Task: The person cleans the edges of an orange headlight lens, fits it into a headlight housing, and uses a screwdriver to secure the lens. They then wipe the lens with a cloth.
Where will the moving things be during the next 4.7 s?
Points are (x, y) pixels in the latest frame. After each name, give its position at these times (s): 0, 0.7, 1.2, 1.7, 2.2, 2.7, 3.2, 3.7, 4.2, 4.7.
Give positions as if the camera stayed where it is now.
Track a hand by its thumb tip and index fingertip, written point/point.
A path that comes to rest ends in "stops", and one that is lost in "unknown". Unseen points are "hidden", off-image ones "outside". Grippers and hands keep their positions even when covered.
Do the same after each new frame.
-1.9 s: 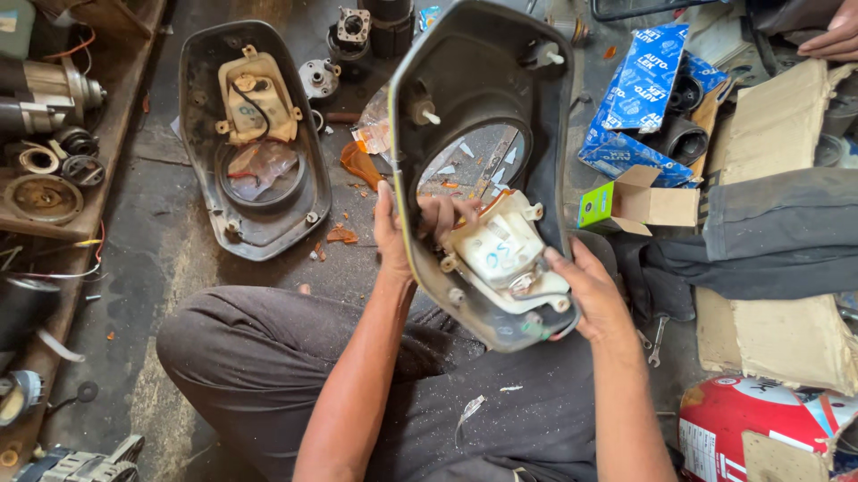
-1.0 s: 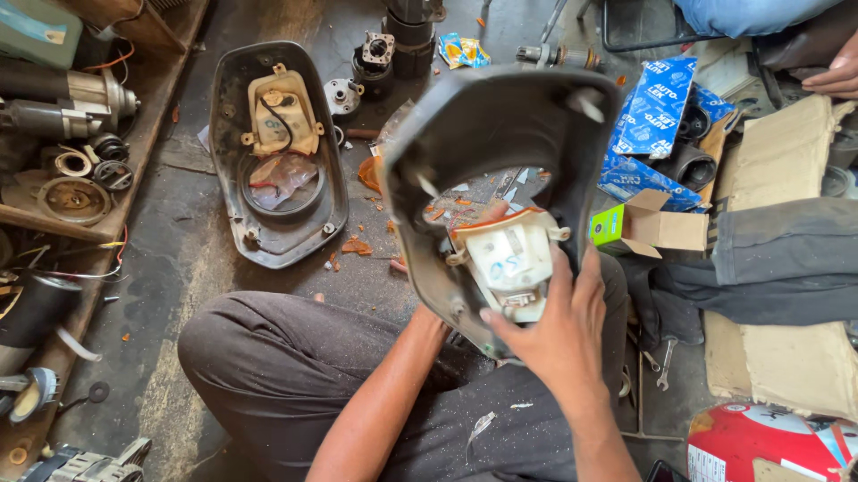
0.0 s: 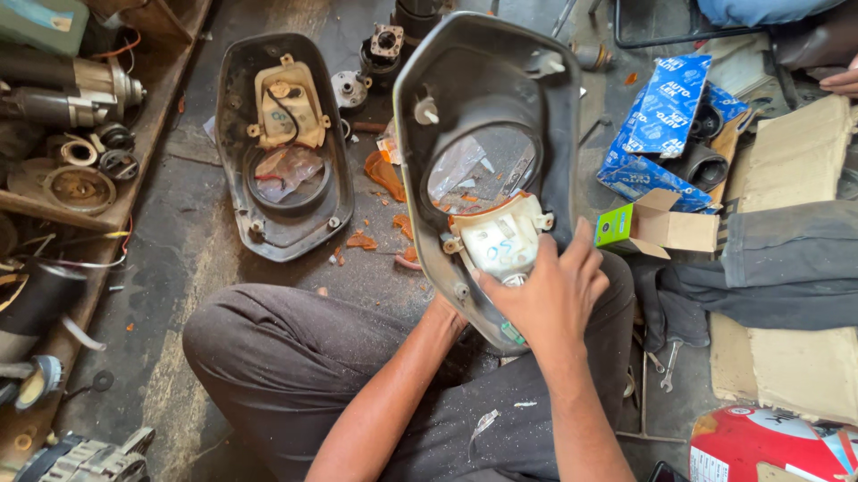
black plastic headlight housing: (489, 181) (498, 170) (472, 195) (483, 191) (483, 192) (500, 199) (493, 196) (497, 203) (498, 196) (510, 206)
orange lens with white backing: (500, 242) (500, 251) (493, 264) (492, 263) (486, 266) (489, 278) (487, 273) (487, 281) (485, 273) (501, 279)
left hand: (463, 227)/(508, 218) (421, 201)/(482, 203) (416, 240)/(422, 203) (436, 250)/(424, 212) (415, 243)/(414, 207) (423, 242)/(423, 202) (421, 241)/(426, 203) (425, 243)/(426, 204) (421, 245)/(425, 205) (431, 247)/(439, 221)
right hand: (482, 276)/(542, 233) (554, 249)/(561, 225) (542, 250)/(557, 214) (536, 243)/(541, 220) (525, 275)/(562, 216) (503, 317)/(493, 272) (504, 310)/(495, 266) (509, 317)/(489, 277) (507, 309)/(484, 271) (551, 275)/(565, 236)

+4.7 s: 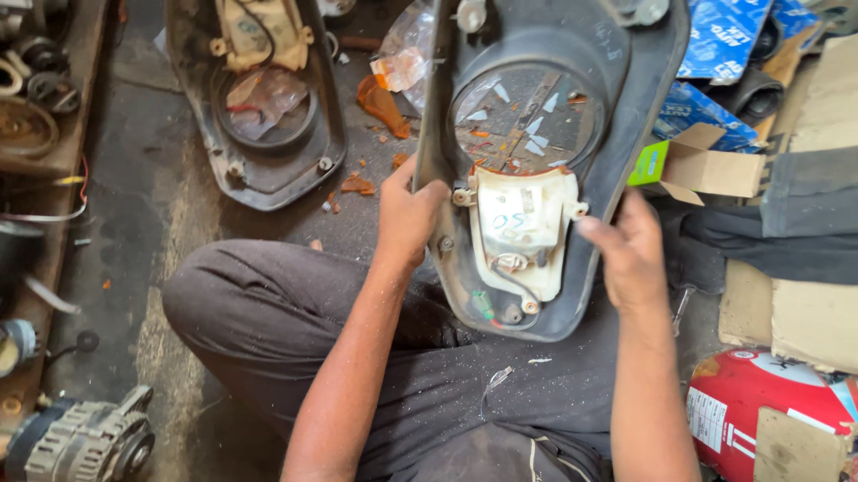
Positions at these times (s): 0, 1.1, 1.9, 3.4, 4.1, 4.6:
black plastic headlight housing: (536, 141) (546, 146) (529, 131) (512, 114) (530, 125) (493, 117)
orange lens with white backing: (521, 228) (528, 226) (525, 219) (532, 204) (538, 214) (534, 202)
left hand: (441, 190)/(449, 158) (469, 199)/(454, 162) (467, 194)/(453, 169) (462, 193)/(452, 171) (476, 200)/(465, 173) (466, 193)/(451, 182)
right hand: (581, 223)/(598, 178) (581, 211)/(596, 185) (578, 204)/(593, 177) (554, 268)/(596, 215) (550, 277)/(625, 216) (562, 271)/(607, 226)

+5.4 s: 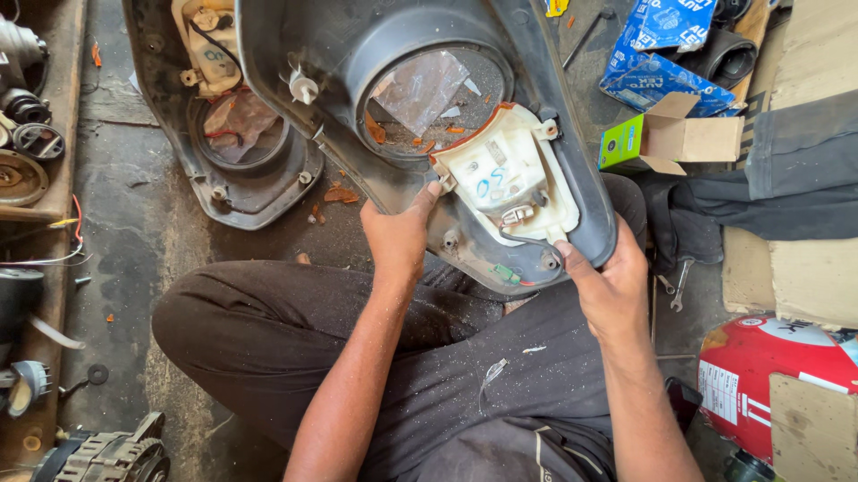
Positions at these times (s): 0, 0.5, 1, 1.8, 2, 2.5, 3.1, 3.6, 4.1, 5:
black plastic headlight housing: (436, 107) (436, 110) (486, 134) (312, 67) (289, 89) (337, 113) (160, 97) (175, 92) (191, 89) (444, 131)
orange lens with white backing: (505, 178) (504, 182) (503, 201) (386, 144) (372, 154) (392, 171) (268, 160) (286, 135) (288, 134) (455, 199)
left hand: (433, 186)/(416, 178) (435, 187)/(416, 184) (440, 194)/(430, 183) (308, 166)/(296, 147) (301, 185)/(286, 168) (314, 190)/(308, 174) (162, 203)/(156, 191) (193, 187)/(191, 181) (203, 184)/(195, 171) (374, 184)/(380, 163)
right hand: (561, 246)/(578, 203) (578, 202)/(604, 155) (553, 169)/(564, 148) (570, 83)/(570, 82) (540, 57)/(538, 55) (514, 18)/(520, 10) (492, 148)/(498, 138) (484, 173)/(487, 165) (487, 170)/(487, 166) (571, 172)/(568, 156)

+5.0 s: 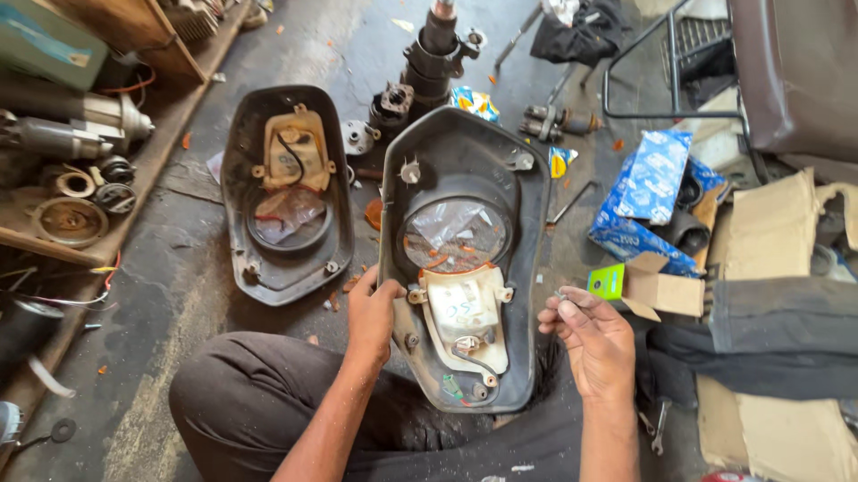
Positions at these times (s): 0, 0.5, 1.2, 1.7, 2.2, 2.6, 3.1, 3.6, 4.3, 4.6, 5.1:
black plastic headlight housing: (463, 254) (478, 262) (498, 264) (499, 267) (493, 270) (487, 273) (497, 279) (487, 279) (477, 279) (481, 278) (486, 282)
orange lens with white backing: (464, 313) (479, 325) (485, 325) (484, 319) (500, 305) (497, 307) (497, 315) (500, 315) (503, 326) (500, 321) (499, 317)
small metal screw: (559, 296) (520, 308) hidden hidden hidden hidden hidden hidden hidden hidden hidden
left hand: (396, 288)/(403, 271) (414, 296)/(420, 275) (430, 300)/(433, 281) (434, 299)/(430, 279) (434, 299)/(435, 281) (430, 301)/(430, 283) (437, 304)/(431, 287) (430, 309)/(430, 294) (424, 313)/(427, 298) (429, 309)/(429, 295) (434, 308)/(427, 290)
right hand: (566, 307)/(564, 293) (526, 325)/(532, 310) (468, 334)/(466, 321) (454, 322)/(451, 309) (455, 325)/(447, 313) (449, 331)/(445, 325) (457, 335)/(457, 332) (458, 337)/(451, 324) (452, 337)/(453, 331) (453, 331)/(456, 325) (455, 335)/(456, 322)

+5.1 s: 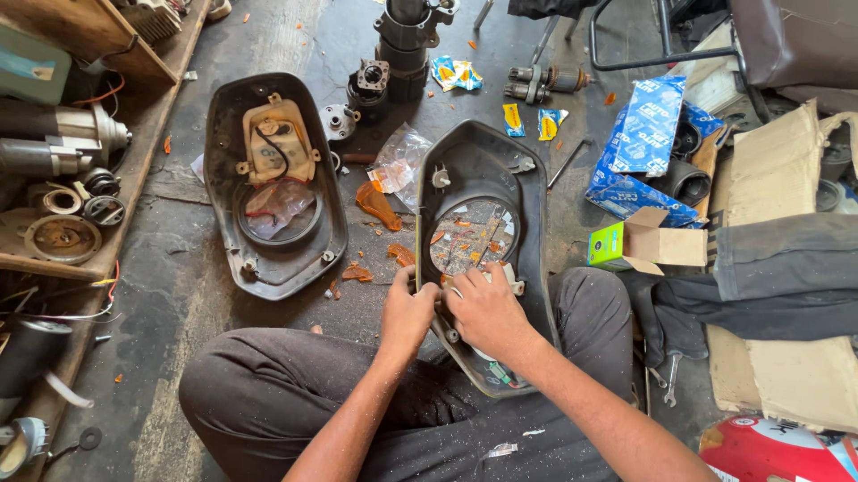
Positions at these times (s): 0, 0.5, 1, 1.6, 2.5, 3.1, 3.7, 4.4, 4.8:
black plastic headlight housing: (483, 254) (481, 251) (460, 237) (333, 203) (341, 203) (388, 204) (393, 204) (411, 215) (450, 235)
orange lens with white backing: (499, 288) (494, 288) (462, 301) (368, 268) (383, 267) (405, 269) (410, 273) (422, 279) (455, 295)
small metal screw: hidden hidden hidden hidden (547, 271) (490, 317) (461, 322) (467, 333) (495, 337)
left hand: (432, 285)/(424, 269) (436, 264)/(427, 271) (404, 253)/(412, 261) (275, 243)/(286, 241) (285, 242)/(296, 247) (315, 248)/(326, 234) (322, 249)/(331, 236) (345, 249)/(355, 243) (398, 253)/(402, 257)
right hand: (456, 310)/(456, 298) (457, 306)/(458, 294) (528, 242)/(528, 240) (462, 190)/(471, 190) (558, 288)/(554, 270) (502, 326)/(497, 311) (473, 333)/(469, 321) (480, 342)/(477, 329) (508, 344)/(504, 334)

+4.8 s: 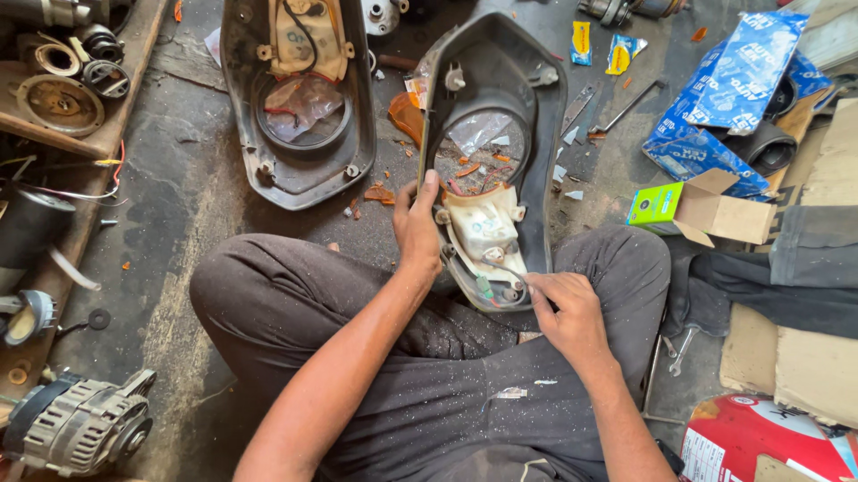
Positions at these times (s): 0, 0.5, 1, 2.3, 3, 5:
black plastic headlight housing: (489, 163) (500, 161) (495, 167) (503, 168) (506, 165) (499, 147)
orange lens with white backing: (483, 230) (487, 229) (487, 230) (491, 220) (491, 218) (485, 210)
left hand: (430, 175)/(431, 181) (439, 178)/(434, 177) (443, 177)/(439, 172) (446, 166)/(443, 163) (450, 163)/(446, 161) (445, 141)/(439, 144)
right hand: (531, 289)/(530, 278) (529, 293)/(527, 282) (527, 285)/(529, 280) (512, 273)/(525, 278) (517, 268)/(527, 270) (508, 246)/(518, 241)

